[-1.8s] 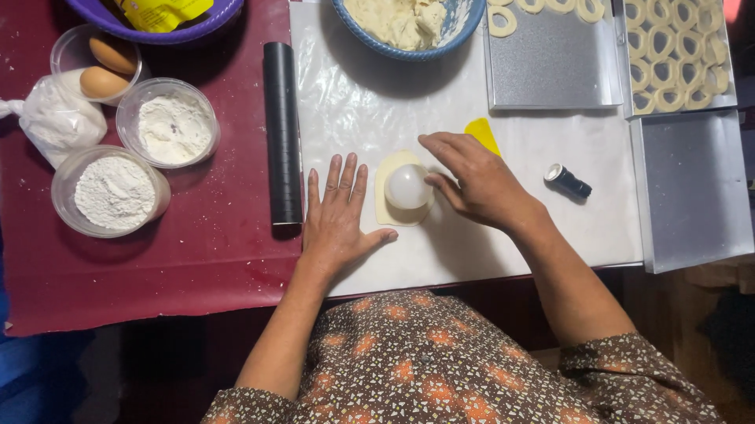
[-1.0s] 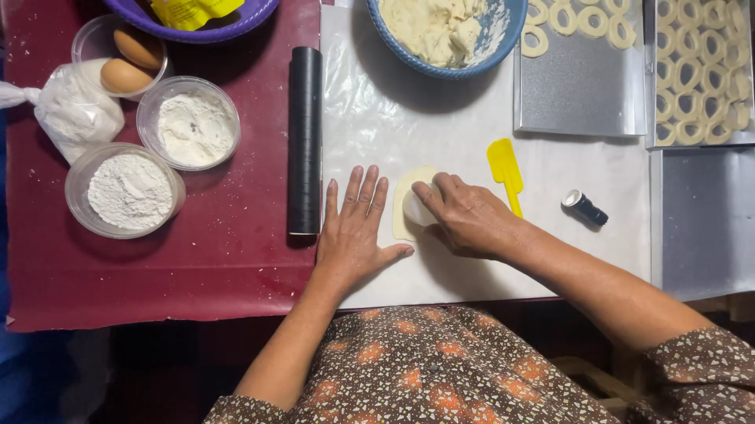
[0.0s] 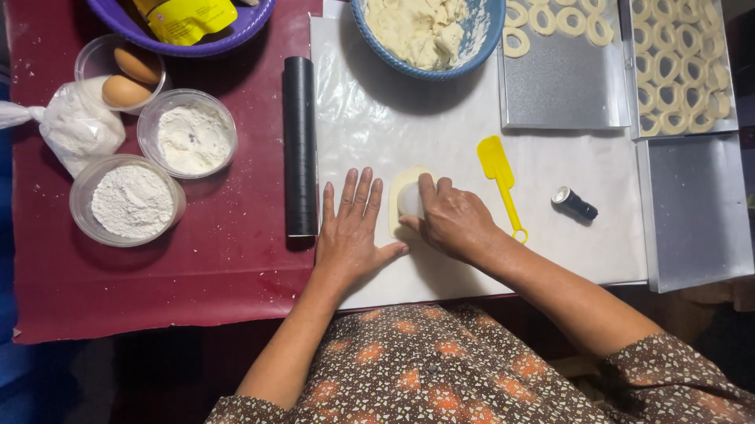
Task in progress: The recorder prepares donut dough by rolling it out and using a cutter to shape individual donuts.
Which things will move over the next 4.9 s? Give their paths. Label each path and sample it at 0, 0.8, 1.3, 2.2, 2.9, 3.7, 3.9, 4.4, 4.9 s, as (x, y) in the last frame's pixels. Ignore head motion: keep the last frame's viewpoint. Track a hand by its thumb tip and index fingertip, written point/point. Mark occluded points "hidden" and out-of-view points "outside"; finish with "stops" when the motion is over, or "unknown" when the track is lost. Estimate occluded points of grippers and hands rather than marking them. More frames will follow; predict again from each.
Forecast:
white round plastic cutter: (416, 201) (422, 203) (422, 203) (420, 202) (422, 203) (577, 222) (582, 221) stops
small black cylindrical cutter: (574, 204) (555, 227) (575, 186) (579, 173) (579, 173) (579, 173) (579, 173) (579, 173) (483, 182)
right hand: (405, 220)/(429, 182) (560, 252)/(564, 211) (578, 197)/(583, 179) (410, 218)/(430, 183) (442, 222)/(411, 192) (576, 236)/(590, 198) (574, 234)/(596, 198) (580, 180)/(610, 152) (488, 189)/(495, 167)

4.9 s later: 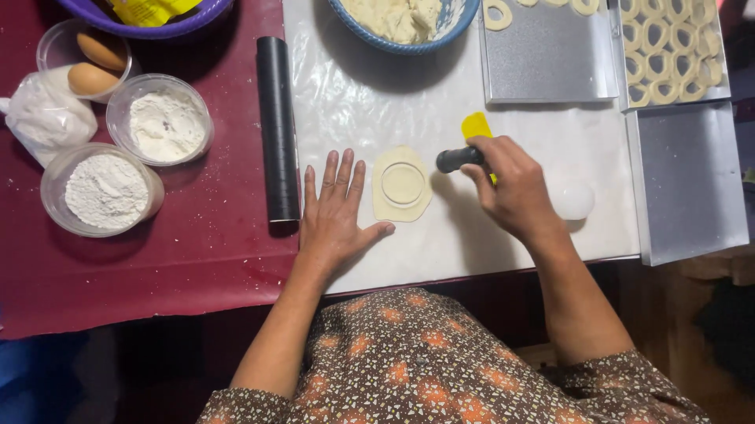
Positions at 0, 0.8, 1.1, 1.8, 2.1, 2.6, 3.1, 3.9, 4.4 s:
small black cylindrical cutter: (460, 158) (406, 180) (406, 179) (408, 179) (408, 181) (409, 180) (421, 177) (503, 158) (545, 149)
left hand: (395, 231)/(359, 161) (393, 231)/(358, 160) (393, 231)/(359, 160) (395, 231)/(362, 161) (395, 230)/(362, 160) (395, 230)/(362, 160) (398, 229)/(364, 160) (386, 172)/(385, 156) (385, 166)/(383, 166)
right hand: (466, 166)/(472, 142) (413, 194)/(408, 167) (412, 190)/(410, 167) (411, 188)/(416, 173) (416, 191)/(411, 175) (418, 189)/(415, 174) (444, 188)/(423, 176) (507, 148)/(506, 133) (409, 160)/(408, 153)

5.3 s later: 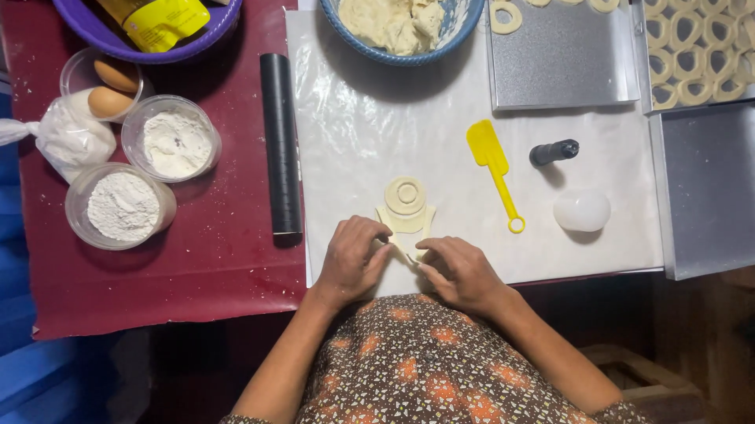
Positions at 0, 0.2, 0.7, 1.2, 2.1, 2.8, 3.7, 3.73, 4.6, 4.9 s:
yellow spatula: (492, 159) (492, 159) (492, 159) (492, 159) (492, 159) (492, 159) (491, 151) (490, 151) (452, 213) (457, 208)
flattened piece of dough: (403, 228) (407, 227) (399, 226) (397, 231) (382, 235) (381, 230) hidden hidden hidden hidden
left hand: (389, 244)/(386, 235) (390, 238)/(375, 207) (392, 233)/(388, 229) (397, 252)/(390, 207) (375, 244)/(381, 223) (372, 247)/(382, 219) (351, 205)/(366, 183) (353, 205)/(366, 182) (392, 235)/(368, 185) (393, 237)/(369, 186)
right hand: (425, 268)/(421, 246) (433, 229)/(446, 192) (401, 240)/(409, 233) (406, 238)/(403, 230) (407, 195)/(412, 192) (409, 199)/(413, 195) (501, 195)/(517, 179) (502, 194)/(516, 181) (477, 249)/(481, 222) (481, 244)/(484, 216)

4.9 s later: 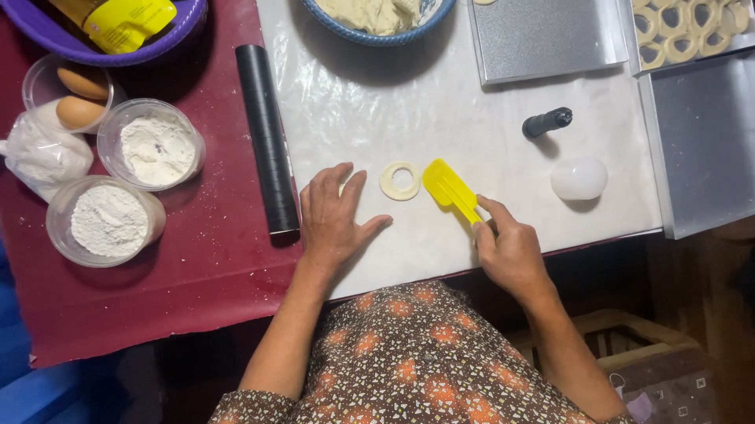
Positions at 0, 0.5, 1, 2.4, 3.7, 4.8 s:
yellow spatula: (452, 191) (440, 169) (454, 189) (442, 178) (443, 210) (407, 218)
left hand: (389, 225)/(360, 175) (387, 224)/(360, 175) (388, 228)/(360, 177) (386, 224)/(359, 178) (385, 226)/(360, 179) (371, 221)/(357, 173)
right hand: (479, 225)/(480, 197) (471, 202)/(468, 172) (487, 220)/(482, 197) (477, 208)/(465, 182) (482, 241)/(471, 215) (452, 234)/(434, 217)

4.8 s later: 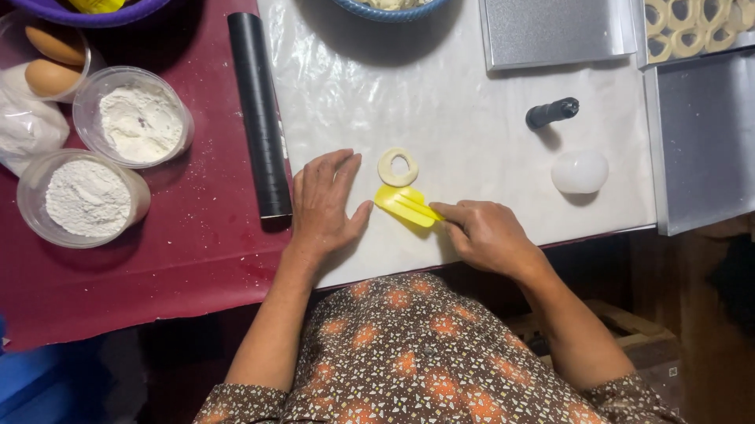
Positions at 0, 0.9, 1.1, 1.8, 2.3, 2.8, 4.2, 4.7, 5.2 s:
yellow spatula: (407, 206) (386, 188) (392, 202) (414, 190) (418, 183) (417, 182) (607, 34) outside outside
cut dough ring: (398, 167) (398, 167) (398, 167) (400, 164) (402, 161) (399, 161) (590, 8) outside outside
left hand: (369, 208)/(357, 158) (365, 208)/(347, 147) (365, 208)/(346, 146) (366, 207)/(351, 147) (365, 207)/(351, 148) (365, 205)/(350, 145) (365, 201)/(362, 150) (370, 193)/(366, 151) (370, 190)/(366, 151)
right hand: (452, 224)/(434, 206) (415, 218)/(409, 198) (430, 231)/(418, 207) (444, 219)/(438, 198) (444, 208)/(438, 188) (445, 211)/(437, 189) (631, 71)/(635, 44) (591, 8)/outside (597, 10)/(592, 3)

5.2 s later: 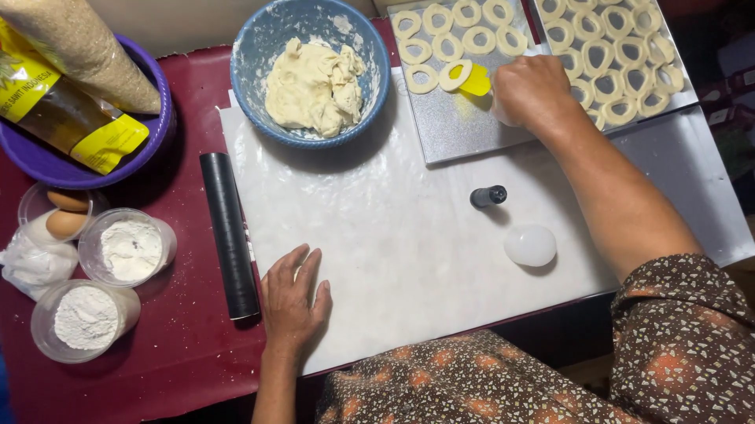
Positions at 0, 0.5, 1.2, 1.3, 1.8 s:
yellow spatula: (474, 79) (492, 69) (494, 68) (504, 65) (539, 52)
left hand: (325, 287)/(317, 253) (325, 285)/(319, 252) (304, 286)/(316, 249) (300, 285)/(315, 249) (305, 275)/(308, 261)
right hand: (510, 101)/(507, 95) (527, 83)/(526, 78) (524, 85)/(523, 80) (535, 84)/(542, 77) (572, 96)/(580, 69)

